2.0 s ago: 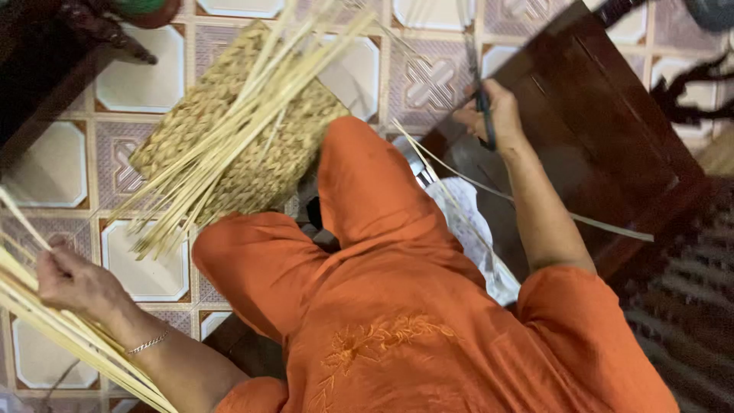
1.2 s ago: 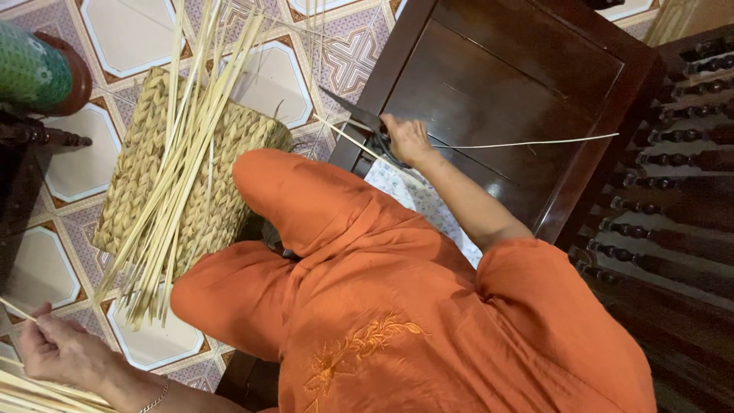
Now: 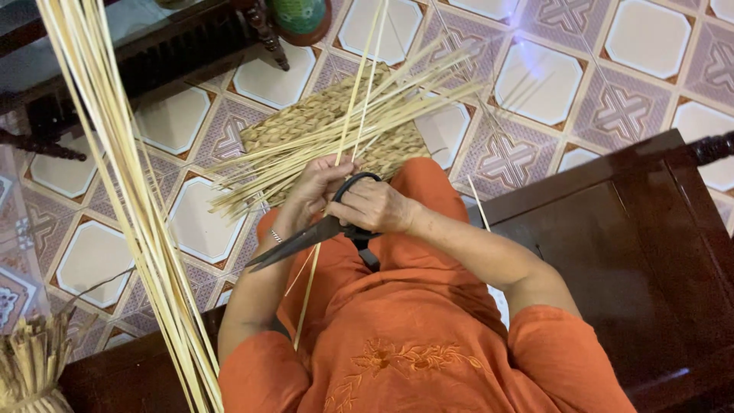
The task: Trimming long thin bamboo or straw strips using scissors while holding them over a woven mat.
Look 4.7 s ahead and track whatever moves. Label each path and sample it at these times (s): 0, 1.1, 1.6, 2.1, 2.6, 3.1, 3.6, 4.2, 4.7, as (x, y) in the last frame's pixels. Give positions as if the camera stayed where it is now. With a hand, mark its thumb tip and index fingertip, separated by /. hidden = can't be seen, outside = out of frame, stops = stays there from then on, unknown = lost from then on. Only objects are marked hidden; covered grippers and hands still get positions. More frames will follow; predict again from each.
black scissors: (321, 231) (344, 75) (284, 96) (297, 49) (307, 40) (299, 57) (296, 53) (308, 55) (300, 68)
thin whitish bamboo strip: (357, 143) (307, 171) (257, 151) (265, 122) (273, 123) (248, 117) (246, 118) (260, 78) (263, 106)
long yellow bamboo strip: (346, 126) (316, 133) (273, 149) (278, 173) (259, 155) (272, 141) (277, 138) (271, 84) (269, 109)
left hand: (351, 163)/(359, 164) (323, 151)/(331, 159) (285, 162)/(292, 159) (286, 337)/(297, 334) (263, 198)/(273, 187) (264, 120)/(272, 106) (268, 120)/(272, 105) (276, 149)/(284, 146) (262, 246)/(262, 231)
right hand: (336, 215)/(331, 207) (321, 101)/(329, 84) (269, 128)/(275, 108) (274, 68)/(281, 46) (285, 65)/(289, 41) (273, 67)/(278, 52) (272, 61)/(277, 54) (281, 70)/(292, 51) (275, 78)/(285, 65)

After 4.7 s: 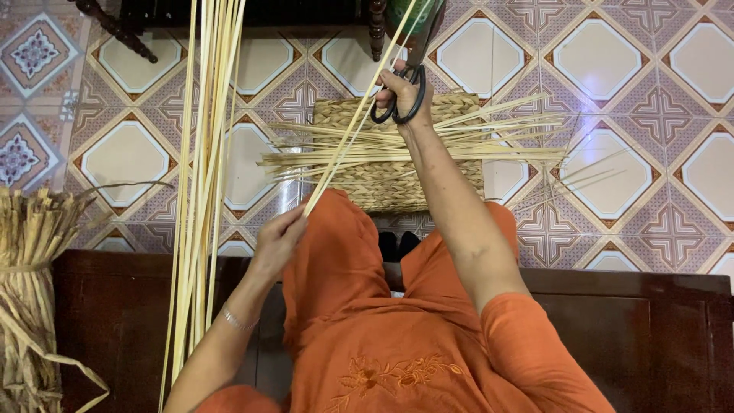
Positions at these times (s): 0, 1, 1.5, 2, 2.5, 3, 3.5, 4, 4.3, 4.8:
black scissors: (409, 71) (363, 132) (388, 153) (388, 223) (371, 209) (364, 212) (368, 219) (369, 222) (424, 200) (471, 173)
thin whitish bamboo strip: (376, 98) (327, 146) (294, 179) (267, 210) (171, 261) (199, 259) (215, 257) (226, 247) (227, 226) (234, 197)
long yellow bamboo strip: (367, 98) (332, 138) (288, 181) (245, 219) (232, 238) (232, 244) (232, 252) (243, 241) (244, 220) (223, 198)
shorter yellow bamboo strip: hidden hidden hidden hidden hidden hidden hidden hidden (416, 165) (442, 160)
left hand: (306, 222)/(309, 207) (311, 155)/(312, 152) (357, 123)/(363, 128) (327, 184)/(331, 181) (331, 198)/(345, 189) (330, 201)/(346, 191) (339, 207)/(350, 202) (328, 207)/(334, 209) (369, 180)/(356, 184) (367, 203)/(365, 205)
right hand: (385, 71)/(395, 62) (331, 145)/(345, 127) (364, 166)/(360, 166) (394, 230)/(385, 239) (376, 213)/(364, 215) (373, 217)/(361, 222) (369, 223)/(366, 240) (369, 226)/(367, 244) (409, 206)/(407, 211) (456, 167)/(454, 168)

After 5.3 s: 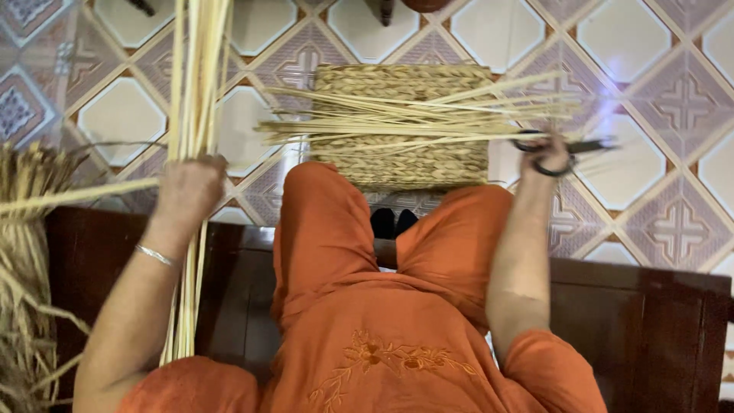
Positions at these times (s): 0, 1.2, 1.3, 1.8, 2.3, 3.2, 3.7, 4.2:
black scissors: (564, 148) (488, 154) (485, 155) (482, 155) (488, 155) (421, 154) (429, 152) (538, 169)
thin whitish bamboo strip: (80, 195) (420, 136) (417, 137) (416, 136) (389, 116) (350, 130) (350, 132) (392, 109)
long yellow bamboo strip: (80, 195) (293, 128) (291, 129) (290, 128) (300, 121) (282, 136) (287, 136) (343, 101)
shorter yellow bamboo strip: (493, 138) (495, 144) (492, 144) (490, 144) (448, 100) (292, 139) (297, 139) (349, 105)
left hand: (215, 165)/(210, 172) (417, 144)/(415, 139) (419, 146)/(414, 139) (405, 143)/(404, 139) (406, 134)/(411, 120) (405, 130)/(403, 132) (409, 137)/(404, 137) (511, 140)/(513, 143)
right hand: (556, 130)/(551, 125) (475, 139)/(464, 135) (475, 140)/(462, 136) (470, 142)/(457, 137) (484, 148)/(468, 146) (421, 162)/(410, 162) (428, 162)/(415, 168) (536, 178)/(508, 185)

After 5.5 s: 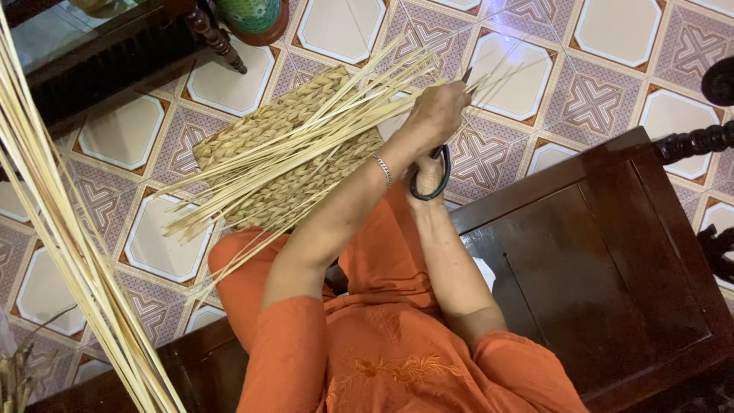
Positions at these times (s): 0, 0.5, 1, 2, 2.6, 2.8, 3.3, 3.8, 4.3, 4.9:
black scissors: (438, 155) (545, 153) (672, 297) (564, 241) (483, 104) (435, 98) (331, 89) (306, 86) (310, 92) (289, 63)
thin whitish bamboo strip: (333, 189) (459, 149) (502, 186) (499, 180) (386, 117) (343, 122) (294, 147) (285, 121) (293, 112) (266, 100)
long yellow bamboo strip: (315, 203) (473, 152) (567, 205) (619, 288) (370, 255) stops
shorter yellow bamboo strip: (315, 206) (472, 152) (572, 217) (599, 295) (415, 239) stops
long yellow bamboo strip: hidden hidden hidden hidden hidden hidden hidden (123, 217) (93, 238) (195, 276)
left hand: (465, 100)/(462, 102) (389, 189)/(395, 155) (447, 163)/(446, 168) (476, 170)/(487, 167) (315, 136)/(318, 139) (296, 154)/(299, 158) (274, 195)/(283, 196) (146, 227)/(141, 225) (112, 231)/(107, 225) (211, 149)/(216, 135)
right hand: (412, 148)/(419, 131) (522, 137)/(521, 138) (674, 276)/(676, 279) (532, 234)/(545, 229) (456, 107)/(465, 92) (404, 108)/(414, 82) (305, 108)/(315, 92) (277, 108)/(286, 89) (285, 115)/(293, 93) (261, 85)/(271, 67)

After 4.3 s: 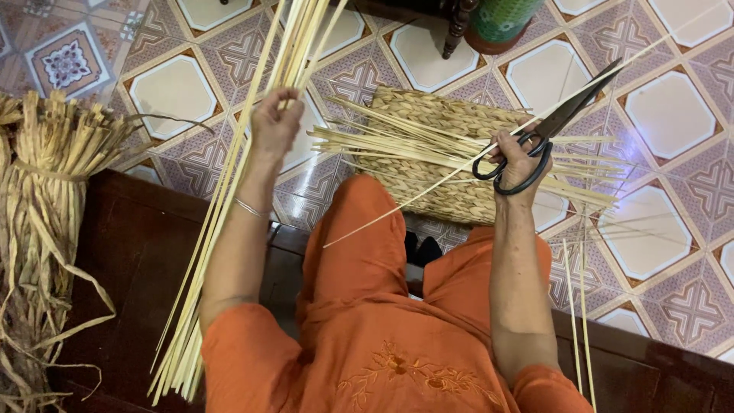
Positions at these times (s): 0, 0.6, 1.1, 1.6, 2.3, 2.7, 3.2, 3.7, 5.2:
black scissors: (541, 132) (542, 97) (571, 112) outside (635, 141) (606, 139) (608, 152) (607, 155) (565, 161)
thin whitish bamboo strip: (510, 134) (493, 108) (510, 115) (640, 145) (572, 136) (537, 143) (536, 149) (533, 151) (492, 155)
long yellow bamboo strip: (287, 101) (322, 189) (378, 182) (507, 134) (517, 125) (504, 141) (514, 145) (511, 146) (485, 151)
left hand: (303, 108)/(302, 100) (423, 110)/(434, 102) (479, 131)/(495, 120) (338, 158)/(335, 159) (419, 140)/(417, 147) (436, 165)/(438, 150) (450, 162)/(455, 164) (454, 160)/(458, 164) (379, 190)/(382, 185)
right hand: (505, 132)/(522, 121) (506, 96)/(521, 88) (537, 102)/(557, 96) (699, 123)/(726, 129) (595, 127)/(619, 126) (564, 129)/(590, 124) (568, 139)/(591, 138) (566, 143)/(590, 141) (564, 157)/(545, 144)

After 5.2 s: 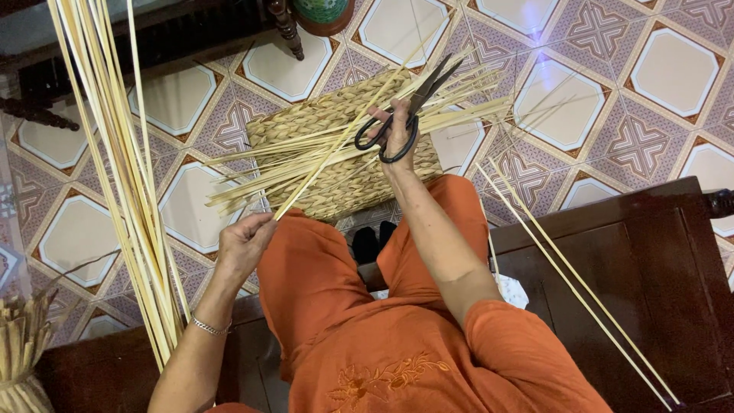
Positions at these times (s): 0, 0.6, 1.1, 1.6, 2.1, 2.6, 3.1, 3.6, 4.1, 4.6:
black scissors: (413, 106) (396, 124) (418, 111) (451, 97) (412, 119) (383, 137) (365, 182) (353, 184) (351, 188) (348, 202)
thin whitish bamboo strip: (350, 138) (353, 145) (341, 167) (338, 162) (287, 189) (238, 242) (218, 244) (214, 253) (216, 262) (202, 274)
long yellow bamboo strip: (342, 138) (345, 147) (330, 169) (326, 169) (275, 184) (230, 225) (206, 243) (202, 257) (205, 270) (191, 280)
left hand: (274, 227)/(276, 221) (276, 234)/(278, 225) (245, 269)/(249, 261) (186, 289)/(188, 285) (256, 214)/(242, 191) (325, 155)/(326, 157) (309, 169)/(312, 172) (310, 178)/(314, 178) (318, 188)/(319, 181) (317, 200)/(321, 205)
right hand: (405, 104)/(391, 100) (372, 120)/(379, 117) (394, 107)/(401, 100) (424, 93)/(439, 83) (376, 124)/(391, 106) (358, 150)/(362, 137) (372, 198)/(359, 191) (363, 202)/(349, 185) (359, 202)/(348, 188) (348, 208)/(348, 223)

